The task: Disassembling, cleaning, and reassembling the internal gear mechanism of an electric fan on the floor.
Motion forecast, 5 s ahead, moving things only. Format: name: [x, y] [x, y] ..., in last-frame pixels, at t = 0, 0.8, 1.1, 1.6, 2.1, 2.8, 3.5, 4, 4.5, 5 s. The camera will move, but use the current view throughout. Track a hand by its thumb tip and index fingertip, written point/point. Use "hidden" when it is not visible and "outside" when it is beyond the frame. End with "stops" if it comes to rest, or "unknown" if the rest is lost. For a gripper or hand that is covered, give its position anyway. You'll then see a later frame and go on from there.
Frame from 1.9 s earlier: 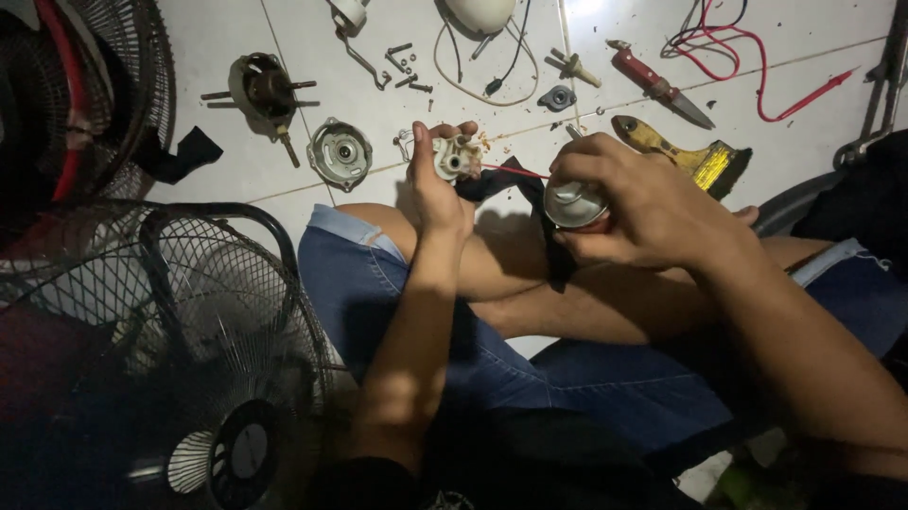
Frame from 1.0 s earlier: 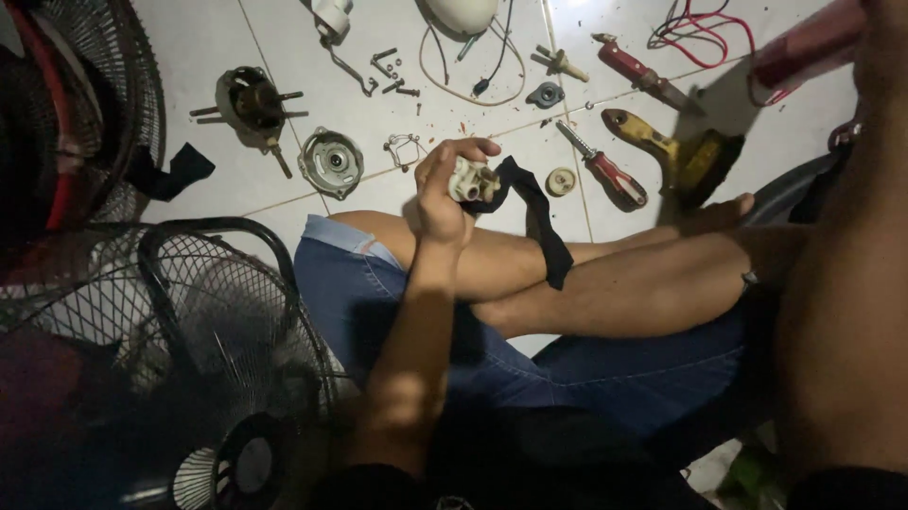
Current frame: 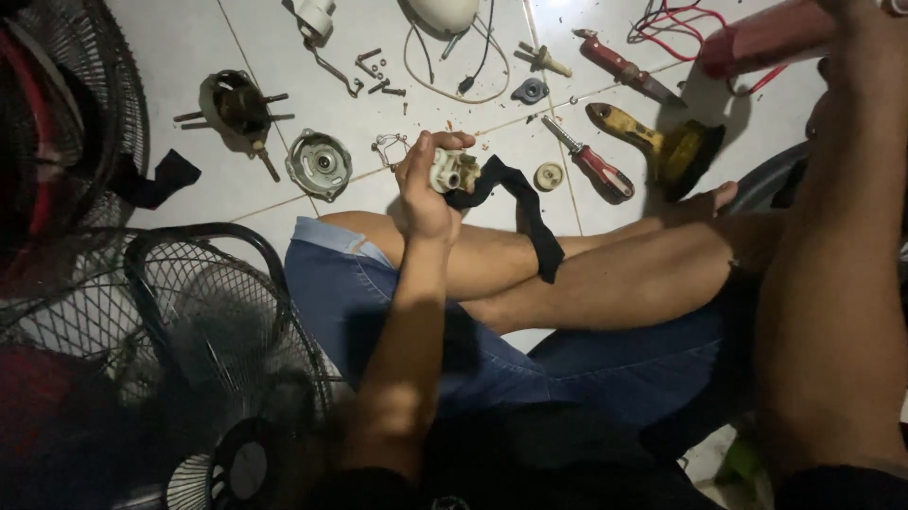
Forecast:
red spray can: [769, 38] [756, 24] [754, 24] [767, 13] stops
white plastic gearbox housing: [454, 170] [450, 177] [450, 175] [457, 176] [454, 165] [461, 174] [472, 182] [472, 178] [465, 174] [461, 178]
black cloth rag: [522, 198] [518, 196] [519, 196] [521, 198] [493, 196] [491, 153] [496, 154] [543, 144] [484, 184] [472, 189]
left hand: [420, 139]/[455, 148] [414, 143]/[455, 149] [413, 139]/[454, 147] [424, 149]/[461, 150] [406, 147]/[447, 136] [430, 144]/[467, 147] [462, 147]/[482, 167] [459, 166]/[488, 151] [446, 150]/[483, 153] [453, 145]/[474, 156]
right hand: outside outside [794, 6]/outside [626, 172]/[628, 155] [486, 207]/[480, 166] [497, 197]/[485, 179] [503, 186]/[485, 180] [587, 109]/[571, 114] [498, 203]/[485, 172] [484, 202]/[482, 195]

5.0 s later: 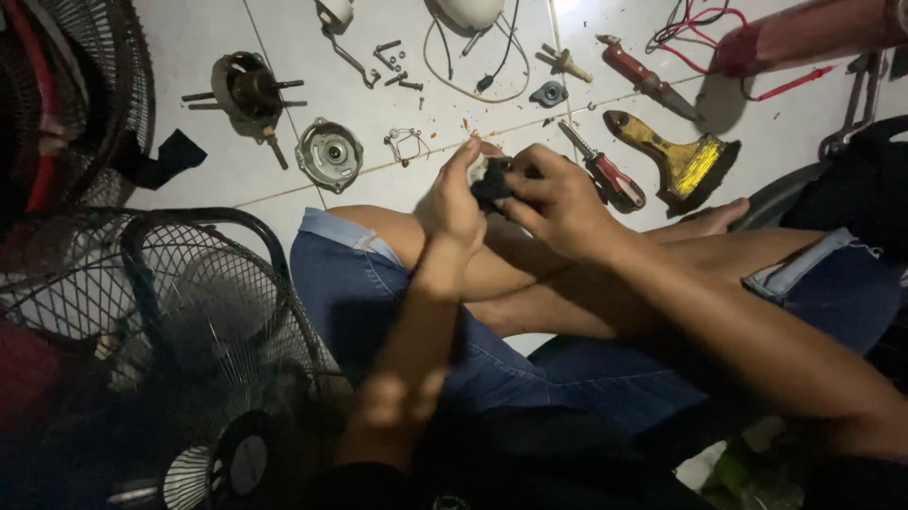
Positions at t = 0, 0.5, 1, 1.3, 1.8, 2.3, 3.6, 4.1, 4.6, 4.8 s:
white plastic gearbox housing: [481, 173] [487, 174] [488, 173] [493, 171] [490, 173] [488, 169] [490, 173] [493, 153] [489, 160] [484, 160]
black cloth rag: [494, 186] [501, 181] [510, 177] [542, 154] [518, 159] [562, 145] [521, 142] [521, 128] stops
left hand: [476, 139]/[495, 151] [480, 141]/[516, 150] [474, 164]/[494, 156] [464, 146]/[499, 148] [474, 149]/[499, 149] [462, 142]/[493, 140] [481, 145]/[500, 163] [460, 118]/[479, 127] [462, 135]/[478, 144] [462, 131]/[474, 142]
right hand: [505, 200]/[503, 192] [525, 182]/[522, 174] [519, 185]/[514, 193] [543, 159]/[540, 151] [507, 190]/[511, 184] [607, 130]/[593, 111] [501, 205]/[490, 193] [507, 174]/[504, 165] [491, 197]/[488, 189] [490, 197]/[489, 193]

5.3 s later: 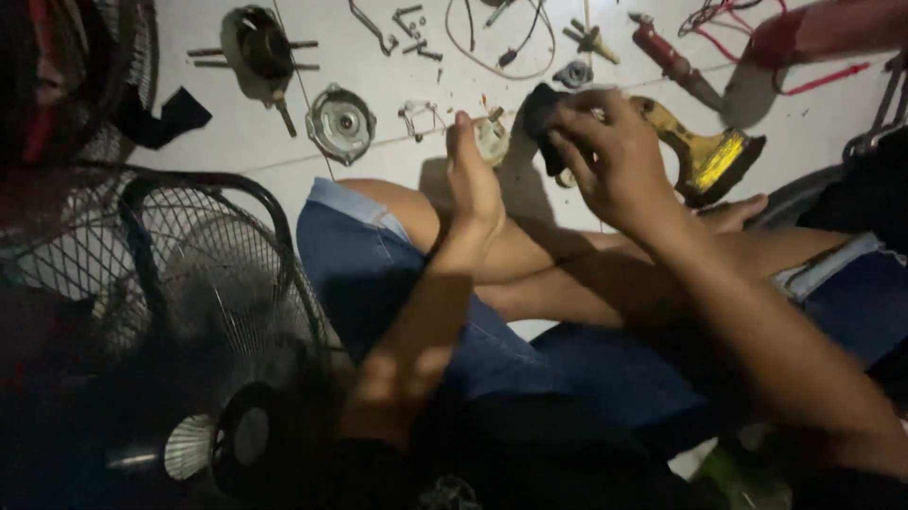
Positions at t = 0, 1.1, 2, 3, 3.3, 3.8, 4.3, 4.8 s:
white plastic gearbox housing: [490, 140] [487, 153] [493, 164] [493, 167] [488, 169] [482, 167] [476, 168] [475, 176]
black cloth rag: [545, 123] [552, 134] [565, 153] [560, 137] [541, 173] [549, 151] [593, 150] [576, 144]
left hand: [456, 134]/[488, 134] [467, 134]/[502, 134] [478, 141]/[502, 140] [458, 137]/[497, 149] [461, 138]/[503, 152] [467, 141]/[489, 154] [472, 152]/[481, 151] [469, 149]/[479, 157]
right hand: [557, 149]/[549, 134] [503, 188]/[503, 183] [579, 180]/[589, 166] [516, 187]/[511, 171] [530, 176]/[517, 174] [557, 194]/[555, 161] [622, 130]/[630, 107] [558, 179]/[571, 154]

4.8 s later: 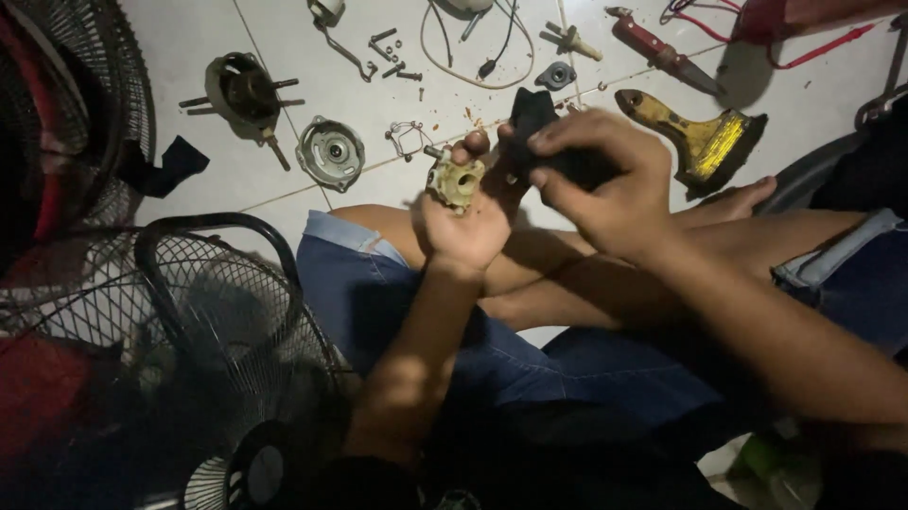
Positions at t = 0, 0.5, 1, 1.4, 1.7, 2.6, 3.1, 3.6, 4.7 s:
white plastic gearbox housing: [455, 181] [472, 181] [480, 185] [479, 183] [477, 175] [481, 187] [488, 182] [477, 183] [486, 184]
black cloth rag: [546, 144] [534, 132] [539, 167] [521, 134] [509, 138] [516, 143] [531, 152] [533, 158] [528, 144]
left hand: [448, 155]/[456, 163] [438, 158]/[479, 165] [443, 165]/[495, 166] [457, 163]/[497, 167] [460, 155]/[498, 155] [470, 156]/[498, 158] [467, 155]/[496, 170] [446, 163]/[489, 162] [475, 157]/[502, 167]
right hand: [531, 181]/[541, 155] [500, 185]/[508, 176] [548, 160]/[538, 160] [516, 181]/[504, 169] [499, 191]/[491, 184] [503, 200]/[486, 198] [508, 208]/[488, 202] [557, 157]/[542, 147] [509, 202]/[503, 184]

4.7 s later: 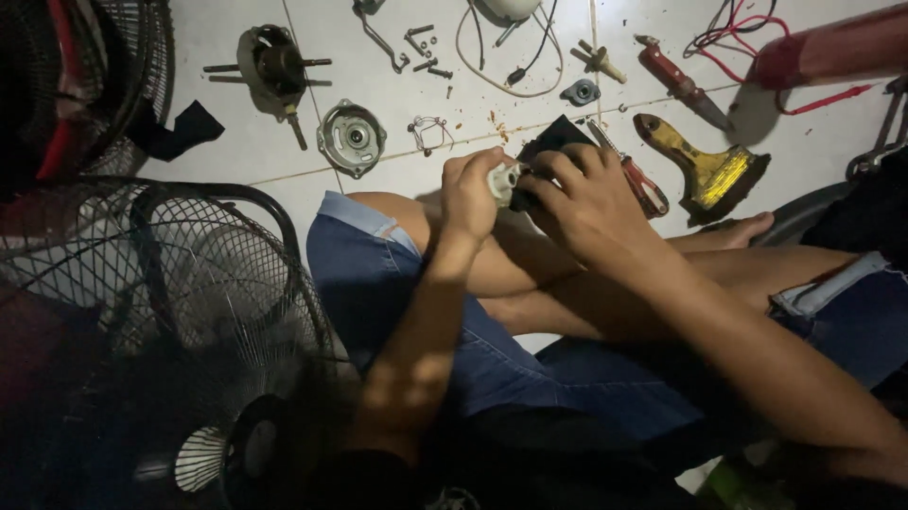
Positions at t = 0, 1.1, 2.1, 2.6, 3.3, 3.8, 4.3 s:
white plastic gearbox housing: [504, 181] [515, 187] [520, 194] [525, 187] [517, 187] [518, 191] [523, 200]
black cloth rag: [553, 144] [563, 167] [559, 169] [560, 165] [569, 162] [563, 160] [554, 168]
left hand: [496, 153]/[521, 166] [504, 154]/[530, 174] [516, 160]/[534, 188] [515, 153]/[536, 179] [504, 157]/[531, 180] [509, 156]/[533, 180] [519, 167]/[529, 189]
right hand: [528, 199]/[524, 181] [541, 199]/[550, 182] [525, 203]/[537, 176] [542, 185]/[550, 173] [575, 171]/[575, 158] [545, 197]/[563, 173] [544, 201]/[552, 177]

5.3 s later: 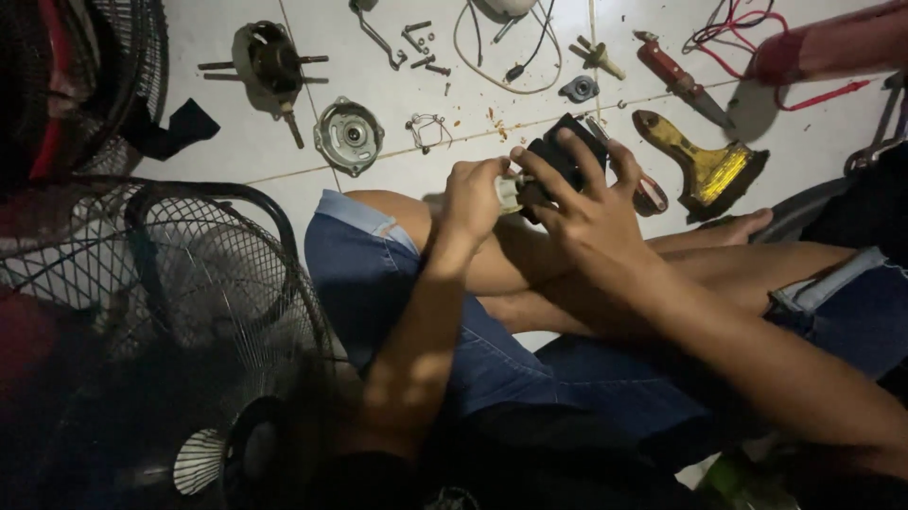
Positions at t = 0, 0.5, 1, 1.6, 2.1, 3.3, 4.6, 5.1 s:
white plastic gearbox housing: [508, 193] [515, 190] [507, 186] [505, 192] [502, 187] [501, 173] [521, 184] [526, 226]
black cloth rag: [559, 159] [560, 164] [591, 164] [611, 217] [563, 145] [546, 194] [587, 166] [539, 307]
left hand: [498, 162]/[517, 175] [502, 156]/[510, 176] [493, 154]/[525, 168] [482, 169]/[524, 170] [484, 161]/[531, 161] [492, 135]/[522, 126] [484, 128]/[558, 143] [482, 188]/[565, 192]
right hand: [541, 209]/[528, 191] [573, 203]/[554, 187] [604, 195]/[587, 170] [660, 244]/[674, 204] [536, 198]/[535, 185] [557, 191]/[549, 172] [628, 179]/[629, 148] [550, 325]/[565, 312]

